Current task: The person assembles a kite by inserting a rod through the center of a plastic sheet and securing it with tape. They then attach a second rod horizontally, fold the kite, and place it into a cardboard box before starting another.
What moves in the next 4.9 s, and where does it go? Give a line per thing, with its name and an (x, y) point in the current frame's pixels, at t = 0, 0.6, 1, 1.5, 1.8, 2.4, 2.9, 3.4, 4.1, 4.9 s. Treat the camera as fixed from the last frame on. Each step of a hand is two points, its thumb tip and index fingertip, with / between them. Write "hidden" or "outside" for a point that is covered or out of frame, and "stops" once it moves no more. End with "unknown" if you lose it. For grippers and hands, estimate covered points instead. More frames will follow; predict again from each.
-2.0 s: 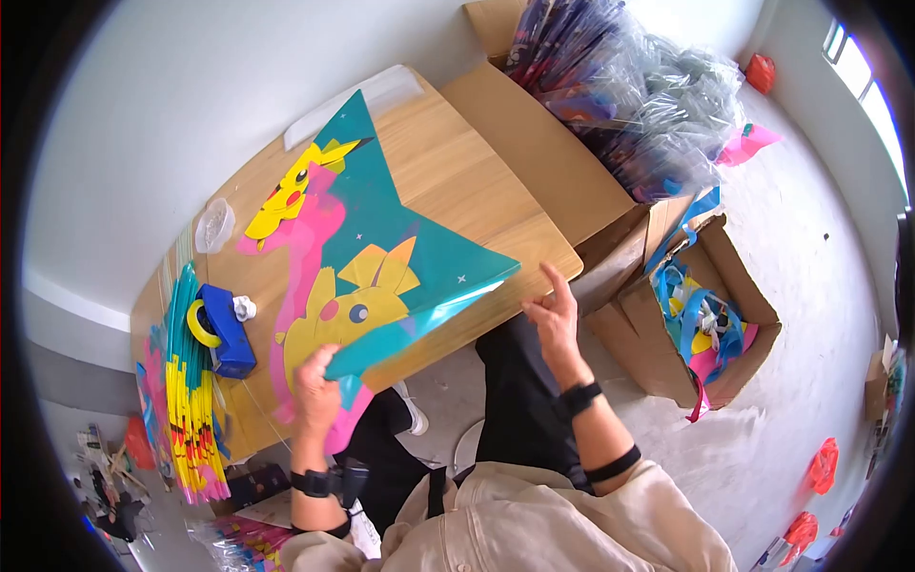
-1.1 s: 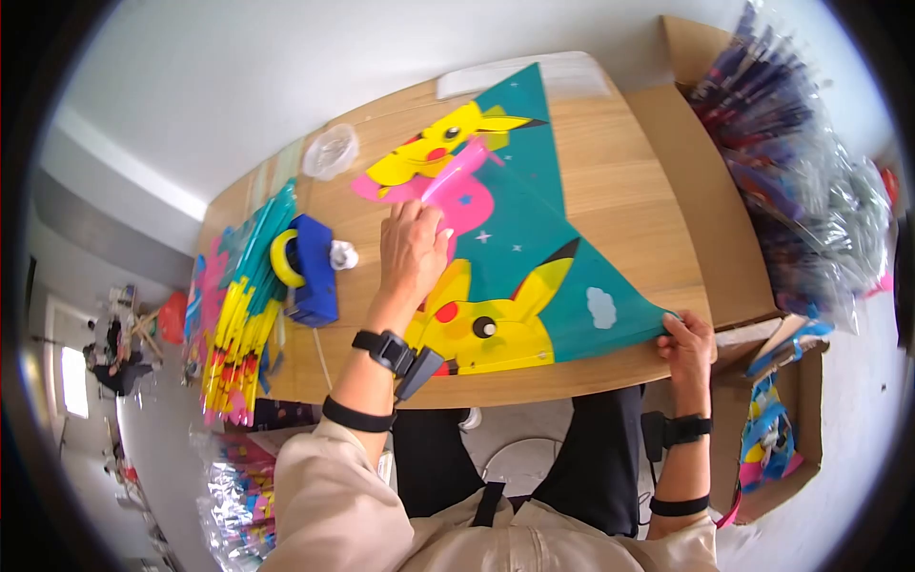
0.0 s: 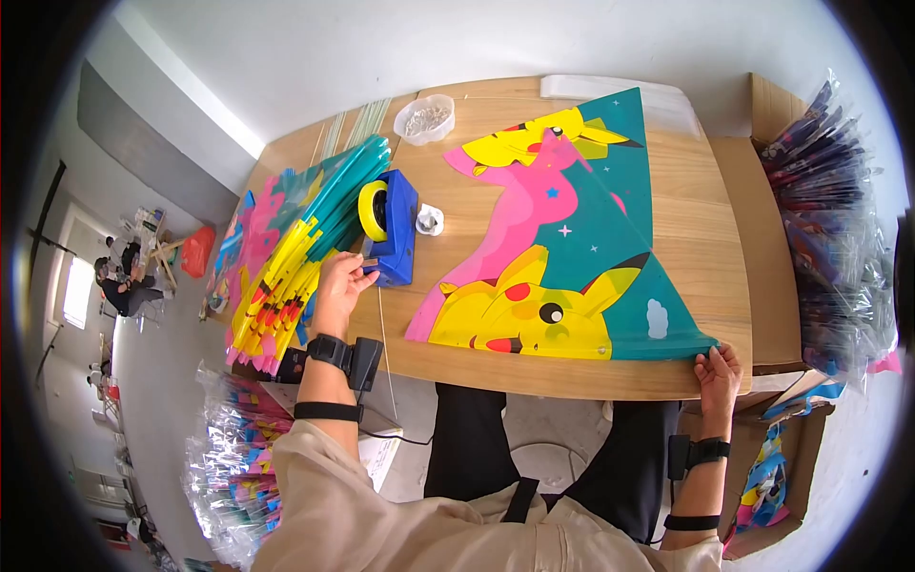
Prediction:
teal and pink Pikachu kite: (550, 286) (552, 284) (599, 288) (652, 303) (658, 303) (661, 304) (673, 300) (680, 300) (674, 339) (596, 404)
left hand: (361, 257)/(358, 258) (371, 271)/(369, 280) (549, 289)/(547, 292) (726, 349)/(725, 349) (724, 349)/(724, 349) (720, 346)/(719, 345) (730, 358)/(726, 344) (723, 356)/(720, 350) (675, 341)/(678, 327) (640, 436)/(657, 388)
right hand: (714, 346)/(715, 346) (713, 348)/(713, 348) (711, 357)/(710, 358) (717, 356)/(711, 353) (718, 359)/(712, 351) (723, 355)/(717, 354) (719, 356)/(716, 359) (718, 354)/(716, 358) (721, 354)/(717, 359) (699, 395)/(697, 398)

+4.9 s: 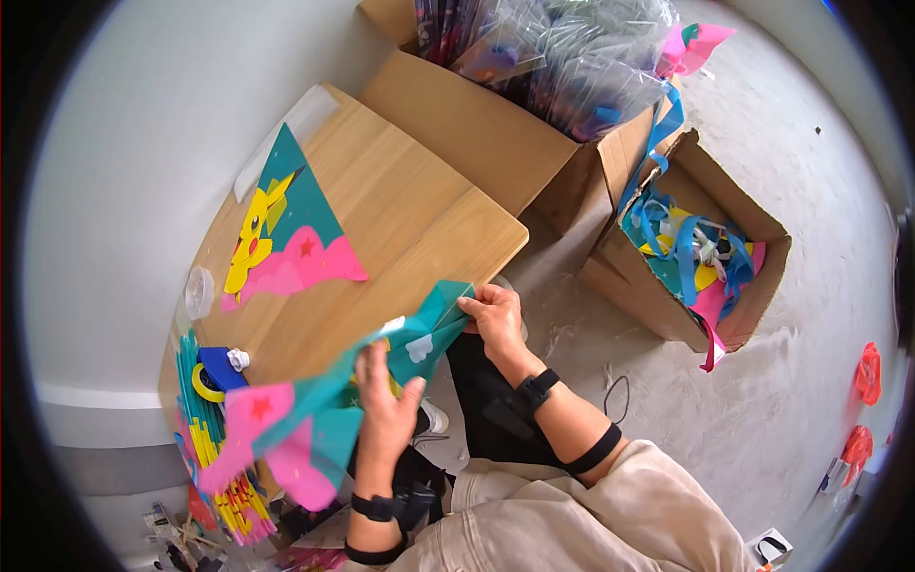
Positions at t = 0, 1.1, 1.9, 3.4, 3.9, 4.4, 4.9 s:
teal and pink Pikachu kite: (336, 398) (337, 333) (366, 357) (370, 314) (360, 319) (361, 319) (372, 312)
left hand: (415, 383)/(380, 342) (382, 365)/(375, 366) (426, 399)/(425, 379) (475, 277)/(465, 273) (471, 275)/(466, 273) stops
right hand: (459, 296)/(460, 300) (463, 301)/(464, 312) (469, 300)/(466, 295) (482, 262)/(482, 273) (476, 269)/(482, 275) (474, 278)/(483, 278) (477, 281)/(486, 279)

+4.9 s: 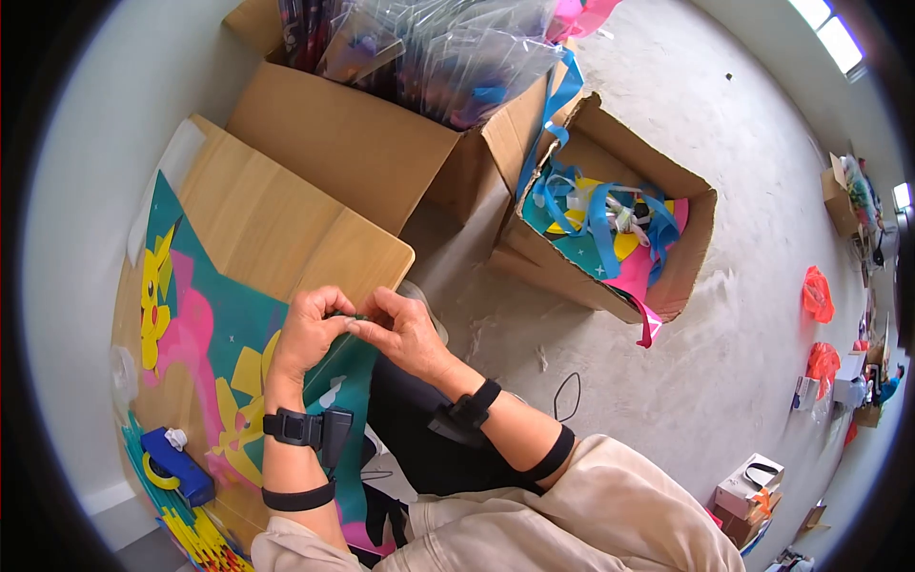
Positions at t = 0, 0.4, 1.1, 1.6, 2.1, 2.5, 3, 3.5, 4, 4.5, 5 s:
teal and pink Pikachu kite: (265, 386) (260, 399) (268, 416) (235, 408) (210, 462) (227, 466) (297, 344) (246, 315) (189, 308) stops
cut Pikachu kite sheet: (160, 279) (160, 279) (160, 279) (160, 279) (160, 279) (160, 279) (160, 279) (160, 279) (166, 291) (148, 318) (297, 281)
left hand: (353, 321)/(350, 318) (333, 365)/(326, 347) (310, 489)/(257, 466) (302, 484)/(280, 469) (262, 483)/(252, 476) (312, 486)/(303, 477) (277, 482)/(261, 472) (215, 369)/(189, 350) (216, 351)/(186, 338) (194, 365)/(160, 372) (209, 367)/(184, 363)
right hand: (364, 323)/(373, 320) (378, 310)/(378, 307) (400, 362)/(386, 348) (382, 367)/(396, 373) (380, 386)/(401, 395) (322, 430)/(333, 422) (385, 242)/(381, 235) (293, 198)/(282, 186) (204, 301)/(202, 262) (139, 295)/(142, 293) (472, 265)/(461, 250)

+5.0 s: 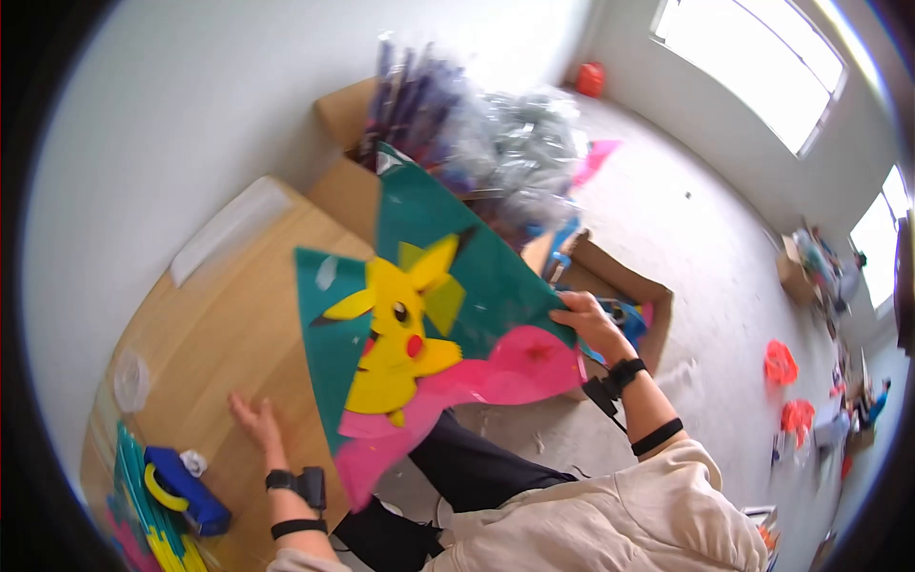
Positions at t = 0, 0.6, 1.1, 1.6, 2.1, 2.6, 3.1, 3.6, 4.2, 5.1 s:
teal and pink Pikachu kite: (332, 322) (459, 337) (449, 337) (432, 349) (413, 349) (364, 416) (324, 461) (309, 466) (317, 404) (316, 400)
cut Pikachu kite sheet: (436, 322) (612, 331) (605, 327) stops
left hand: (261, 401)/(231, 390) (447, 412)/(425, 362) (443, 423)/(428, 374) (414, 428)/(401, 390) (421, 458)/(408, 455) (296, 509)/(321, 473) (291, 559)/(290, 514) (300, 544)/(282, 530) (191, 511)/(190, 506) (286, 446)/(254, 431)
right hand: (551, 317)/(542, 311) (639, 356)/(638, 352) (656, 352)/(670, 349) (478, 391)/(475, 389) (437, 450)/(439, 436) (354, 501)/(337, 487) (316, 533)/(306, 509) (298, 522)/(287, 514) (457, 233)/(455, 241) (326, 390)/(308, 349)

